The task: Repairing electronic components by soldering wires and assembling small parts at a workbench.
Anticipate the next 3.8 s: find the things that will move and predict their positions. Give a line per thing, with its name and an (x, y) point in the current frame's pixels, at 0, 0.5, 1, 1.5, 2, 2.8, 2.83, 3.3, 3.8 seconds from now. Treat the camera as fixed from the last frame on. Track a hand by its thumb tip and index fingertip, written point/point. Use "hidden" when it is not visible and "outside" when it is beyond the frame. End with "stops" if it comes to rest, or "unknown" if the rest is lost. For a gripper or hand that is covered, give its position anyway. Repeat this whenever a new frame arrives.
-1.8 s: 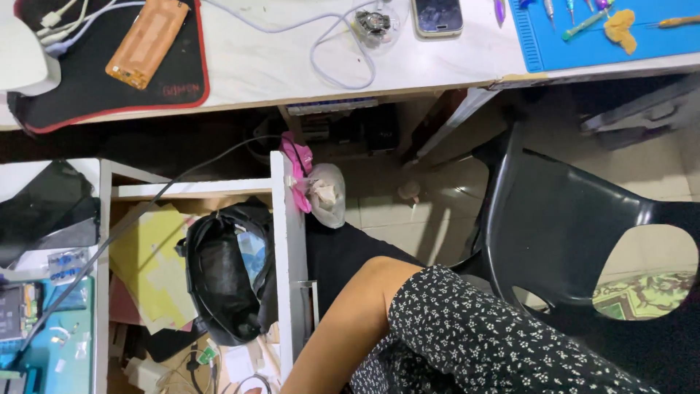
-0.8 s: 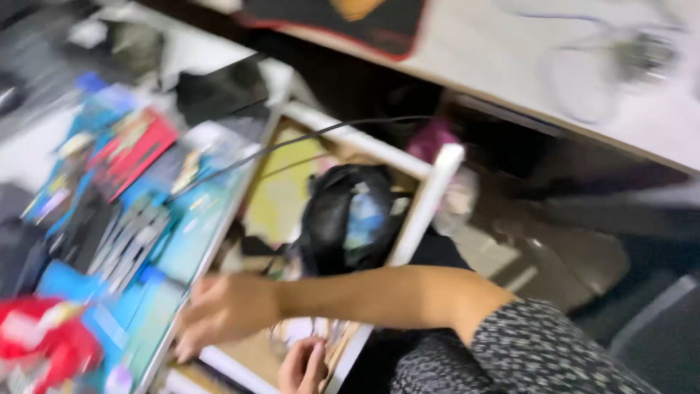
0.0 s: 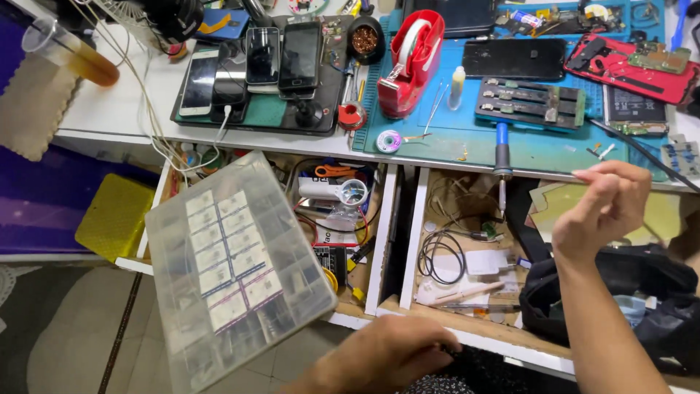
metal tweezers: (434, 109) (434, 109) (434, 109) (470, 127) (535, 160) (542, 198) (545, 197) (507, 195) (474, 193)
left hand: (448, 351)/(454, 344) (341, 114)/(347, 121) (435, 105)/(423, 110) (431, 95)/(425, 91) (535, 189)/(529, 196) (532, 218)/(527, 209) (531, 219)/(526, 211) (422, 219)/(445, 235) (369, 236)/(395, 245)
right hand: (612, 180)/(580, 184) (627, 169)/(591, 157) (649, 170)/(608, 158) (661, 170)/(616, 162) (598, 164)/(575, 148) (557, 181)/(550, 193) (564, 181)/(557, 198) (593, 180)/(575, 196) (478, 202)/(481, 202)

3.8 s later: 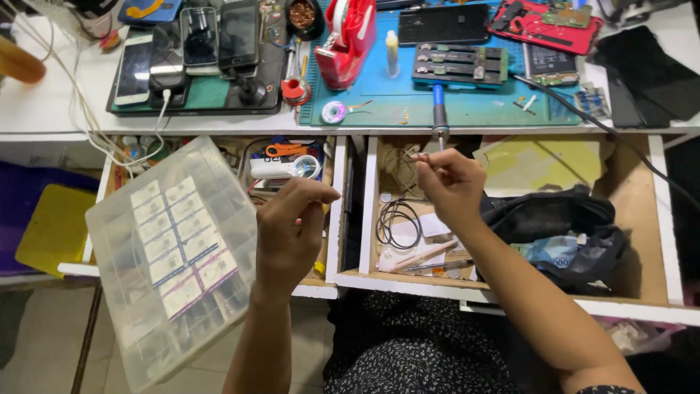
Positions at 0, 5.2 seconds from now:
clear plastic compartment box: (180, 263) (122, 216)
left hand: (313, 195)/(338, 199) (98, 271)/(55, 300)

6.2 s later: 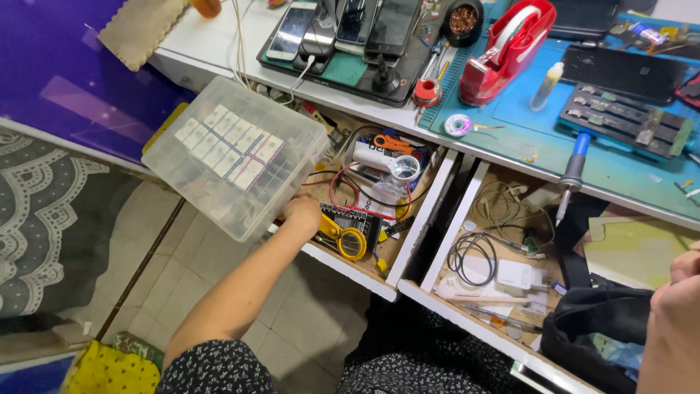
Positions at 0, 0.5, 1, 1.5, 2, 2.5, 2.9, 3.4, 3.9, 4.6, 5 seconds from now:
white tissue: hidden (330, 199) (487, 222) (525, 233) (520, 245) (511, 245) (494, 240) (482, 223) (507, 237) (495, 244) (450, 213)
metal tweezers: hidden hidden (560, 248) (536, 248) (525, 259) (513, 254) (503, 249) (515, 238) hidden hidden (512, 245)
left hand: (303, 215)/(308, 205) (327, 186)/(325, 173) (473, 204)/(472, 204) (499, 239)/(498, 240) (503, 266)/(478, 182) (495, 256)/(490, 219) (484, 248)/(468, 217) (469, 238)/(425, 186) (502, 248)/(444, 181) (481, 254)/(437, 211) (439, 223)/(388, 181)
right hand: outside outside/(671, 264) (551, 248)/(566, 246) (531, 252)/(540, 252) (521, 260)/(533, 263) (510, 261)/(513, 261) (502, 254)/(507, 254) (520, 247)/(523, 246) (514, 256)/(516, 253) (503, 269)/(511, 261) (519, 253)/(525, 251)

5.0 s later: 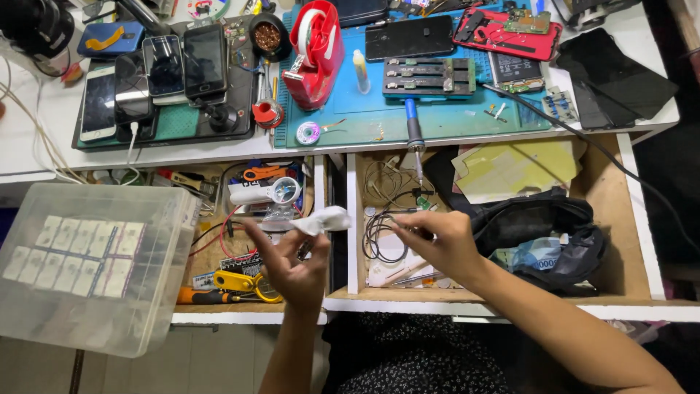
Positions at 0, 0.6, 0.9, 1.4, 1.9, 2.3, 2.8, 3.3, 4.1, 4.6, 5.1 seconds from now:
white tissue: (323, 221) (382, 240) (383, 257) (375, 258) (258, 207) (381, 244) (354, 245) (375, 252) (270, 229) stops
metal tweezers: (385, 223) hidden hidden hidden hidden hidden (375, 270) (382, 258) hidden hidden (312, 159)
left hand: (321, 233)/(247, 222) (367, 253)/(318, 220) (359, 272)/(358, 246) (345, 267)/(336, 269) (241, 224)/(234, 211) (362, 264)/(362, 254) (330, 259)/(323, 258) (367, 269)/(351, 258) (263, 242)/(269, 222) (416, 253)/(418, 229) (329, 169)/(336, 147)
right hand: (394, 227)/(396, 224) (384, 257)/(385, 264) (385, 271)/(386, 278) (384, 274)/(391, 283) (381, 262)/(388, 271) (379, 267)/(383, 274) (380, 269)/(391, 276) (380, 266)/(385, 259) (404, 214)/(402, 227) (404, 238)/(385, 241) (486, 170)/(477, 153)

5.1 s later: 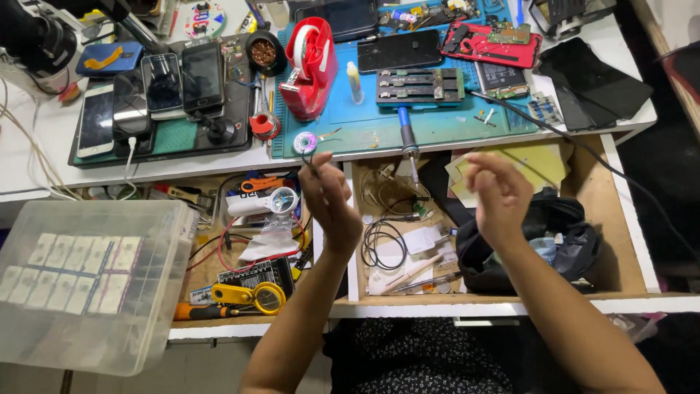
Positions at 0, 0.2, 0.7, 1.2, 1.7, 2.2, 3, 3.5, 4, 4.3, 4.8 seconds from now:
metal tweezers: (311, 167) (347, 170) (351, 176) (350, 176) (353, 178) (356, 179) (385, 186) (380, 194) (369, 189) (370, 200) (368, 192)
left hand: (328, 176)/(334, 155) (356, 172)/(359, 158) (353, 178)/(361, 163) (353, 179)/(359, 163) (361, 181)/(364, 163) (362, 181)/(365, 164) (409, 176)/(404, 162) (389, 177)/(396, 174) (394, 178)/(386, 164) (390, 178)/(391, 170) (396, 175)/(396, 171)
right hand: (479, 173)/(469, 158) (491, 137)/(484, 128) (459, 125)/(459, 116) (467, 119)/(467, 122) (467, 111)/(467, 118) (473, 116)/(473, 118) (406, 174)/(404, 175) (397, 178)/(397, 188) (396, 170)/(393, 182) (398, 174)/(393, 180) (395, 171)/(388, 177)

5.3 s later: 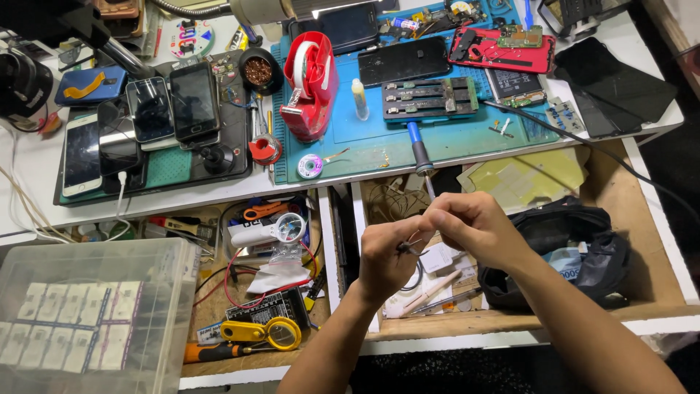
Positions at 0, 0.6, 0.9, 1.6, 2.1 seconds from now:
metal tweezers: (408, 242) (405, 240) (405, 240) (386, 226) (383, 223)
left hand: (430, 226)/(433, 230) (427, 222)/(431, 224) (425, 220)/(431, 223) (404, 210)/(407, 208) (399, 212)/(400, 206)
right hand: (432, 212)/(428, 234) (430, 208)/(425, 218) (430, 201)/(425, 213) (477, 131)/(474, 134) (454, 144)/(453, 145)

